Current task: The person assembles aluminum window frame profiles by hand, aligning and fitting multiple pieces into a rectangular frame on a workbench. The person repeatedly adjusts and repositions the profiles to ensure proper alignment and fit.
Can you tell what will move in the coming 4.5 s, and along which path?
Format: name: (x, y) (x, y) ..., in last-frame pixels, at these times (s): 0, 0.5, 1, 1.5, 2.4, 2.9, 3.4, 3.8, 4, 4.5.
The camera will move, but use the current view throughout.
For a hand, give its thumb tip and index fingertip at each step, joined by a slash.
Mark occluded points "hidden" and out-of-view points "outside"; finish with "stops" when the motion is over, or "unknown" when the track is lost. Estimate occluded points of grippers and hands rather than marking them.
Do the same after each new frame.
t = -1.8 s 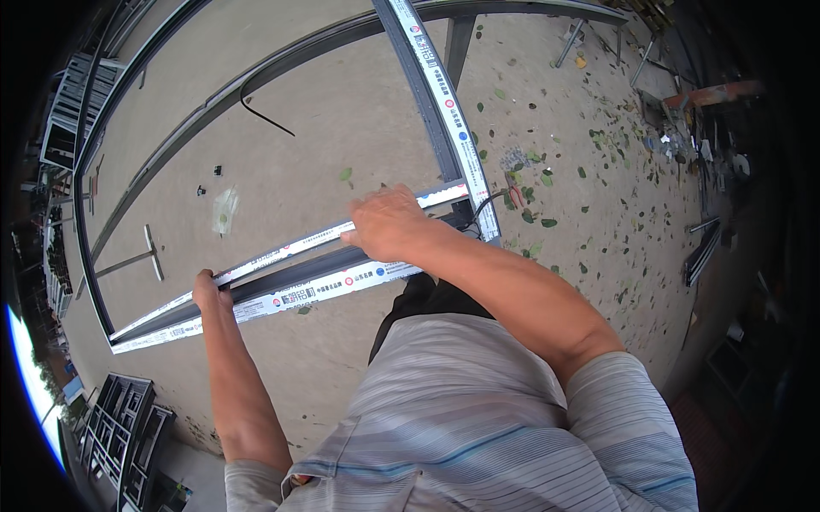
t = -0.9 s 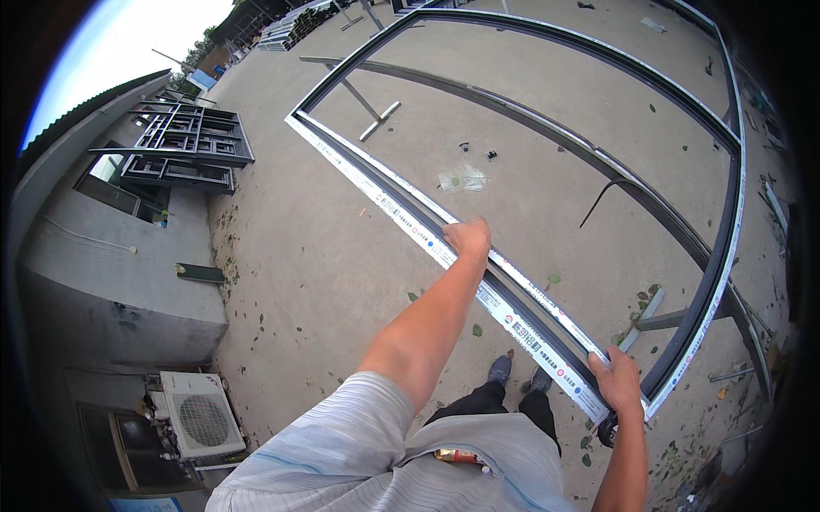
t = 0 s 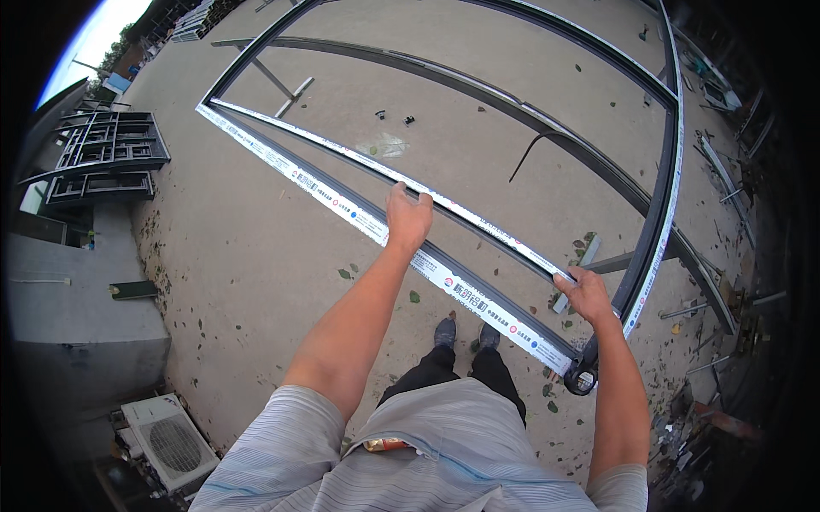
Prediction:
long aluminum strip with white printed film: (407, 183) (438, 165) (473, 168) (551, 231) (693, 260) (689, 231) (716, 256) (720, 229) (692, 186) (607, 72)
left hand: (425, 194)/(401, 185) (440, 215)/(431, 200) (457, 196)/(453, 191) (500, 176)/(500, 185) (679, 229)/(686, 237) (673, 189)/(675, 201) (713, 232)/(709, 235) (717, 223)/(713, 229) (693, 187)/(687, 194) (633, 87)/(635, 99)
right hand: (556, 277)/(566, 284) (582, 251)/(595, 254) (619, 259)/(632, 261) (646, 322)/(664, 312) (682, 396)/(690, 394) (687, 377)/(699, 378) (711, 381)/(718, 377) (725, 352)/(734, 349) (723, 317)/(732, 316) (691, 180)/(699, 179)

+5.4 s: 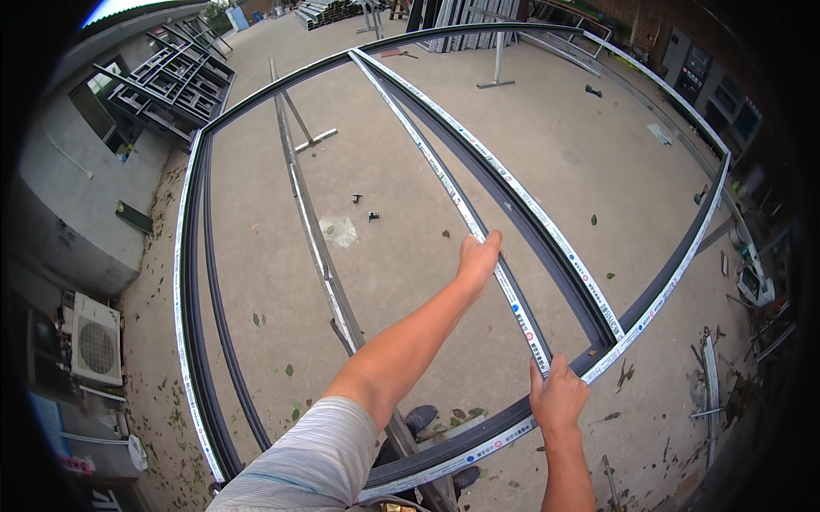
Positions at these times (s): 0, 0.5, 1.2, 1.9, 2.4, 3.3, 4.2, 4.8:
long aluminum strip with white printed film: (461, 209) (489, 212) (502, 215) (483, 222) (478, 222) (488, 216) (510, 224) (489, 184)
left hand: (497, 233)/(497, 246) (510, 228)/(509, 243) (526, 210)/(526, 220) (507, 216)/(504, 227) (506, 216)/(502, 224) (517, 212)/(515, 218) (538, 226)/(533, 240) (555, 302)/(546, 311)
right hand: (535, 365)/(552, 373) (552, 356)/(569, 362) (585, 395)/(605, 383) (555, 387)/(599, 371) (557, 387)/(599, 370) (556, 387)/(597, 370) (563, 385)/(601, 369) (558, 406)/(587, 390)

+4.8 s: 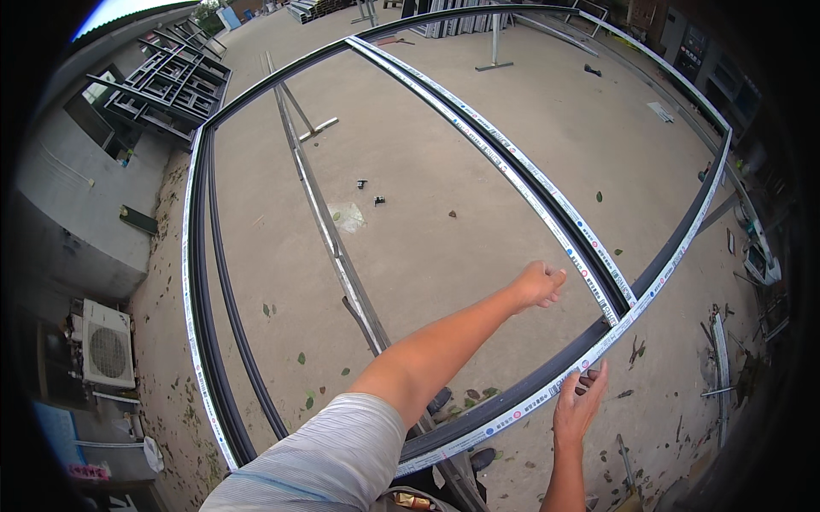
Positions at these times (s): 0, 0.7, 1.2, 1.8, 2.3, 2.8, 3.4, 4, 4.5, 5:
black tape measure: hidden (232, 479) (232, 479) (249, 482) outside outside outside outside outside outside
left hand: (567, 271)/(559, 282) (221, 367)/(226, 363) (222, 400)/(227, 394) (235, 422)/(236, 410) (234, 409)/(233, 392) (232, 417)/(236, 405) (231, 459)/(240, 458) (246, 460)/(255, 451) (274, 471)/(281, 460) (243, 411)/(246, 406)
right hand: (575, 376)/(603, 360) (471, 472)/(482, 452) (249, 495)/(236, 458) (252, 492)/(245, 465) outside outside outside outside outside outside

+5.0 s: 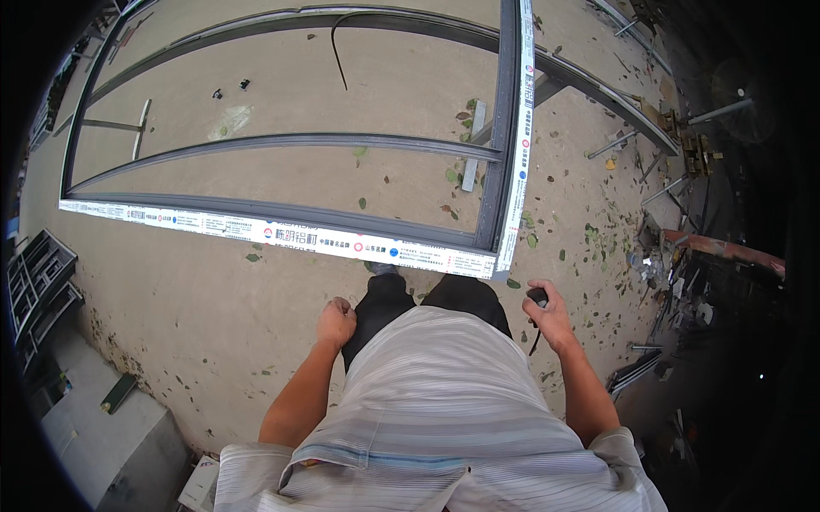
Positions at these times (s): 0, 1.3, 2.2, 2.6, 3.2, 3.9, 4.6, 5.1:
long aluminum strip with white printed film: (243, 142) (243, 142) (243, 142) (243, 142) (243, 142) (176, 161) hidden (229, 50)
black tape measure: (537, 298) (558, 77) (527, 47) (533, 46) (541, 35) stops
left hand: (350, 311)/(346, 307) (306, 292)/(307, 296) (308, 306)/(309, 311) (263, 295)/(266, 300) (302, 158)/(286, 135) (182, 150)/(178, 171) unknown
right hand: (524, 302)/(528, 287) (546, 80)/(562, 61) (520, 61)/(521, 30) (522, 57)/(534, 25) (417, 169)/(427, 153) (451, 185)/(482, 173) (361, 138)/(373, 95) (520, 3)/outside

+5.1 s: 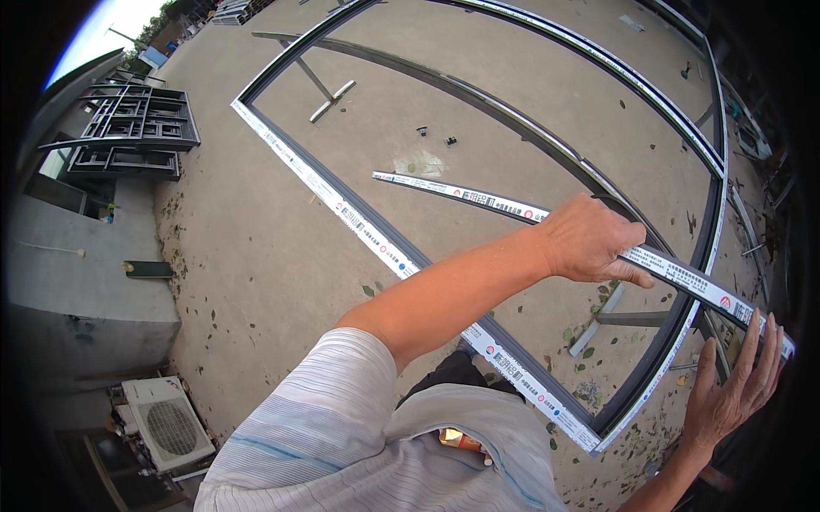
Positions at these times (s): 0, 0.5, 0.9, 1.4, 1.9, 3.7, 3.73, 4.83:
long aluminum strip with white printed film: (602, 238) (437, 218) (420, 235) (390, 218) (386, 216) (453, 304) (454, 305) (428, 273)
left hand: (641, 294)/(613, 249) (469, 262)/(456, 230) (461, 286)/(436, 262) (419, 256)/(389, 238) (407, 246)/(381, 229) (405, 278)/(402, 251) (404, 282)/(405, 253) (415, 302)/(426, 275)
right hand: (722, 344)/(756, 319) (650, 449)/(672, 432) (600, 415)/(614, 418) (576, 400)/(592, 408) (562, 391)/(580, 402) (537, 383)/(548, 390) (537, 384)/(548, 390) (533, 402)/(556, 393)

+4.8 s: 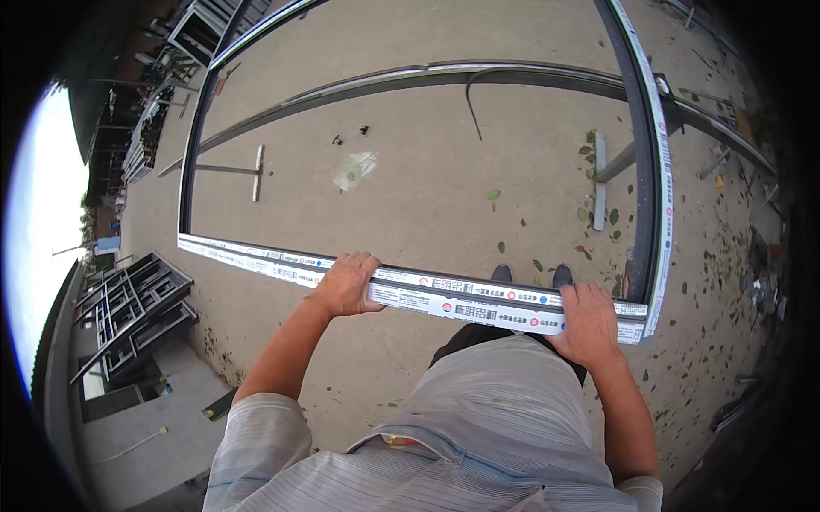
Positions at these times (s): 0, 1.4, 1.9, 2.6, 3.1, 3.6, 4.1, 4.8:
long aluminum strip with white printed film: (372, 271) (328, 264) (358, 272) (394, 279) (387, 278) (305, 241) (288, 239) (258, 242)
left hand: (381, 301)/(373, 273) (402, 299)/(389, 273) (392, 285)/(378, 276) (383, 302)/(368, 270) (387, 296)/(374, 271) (376, 284)/(364, 250) (267, 262)/(259, 240) (243, 260)/(240, 245)
right hand: (547, 324)/(565, 302) (569, 319)/(580, 293) (541, 337)/(571, 299) (532, 331)/(553, 298) (526, 327)/(538, 294) (497, 293)/(485, 260) (551, 305)/(557, 268) (301, 280)/(303, 250)

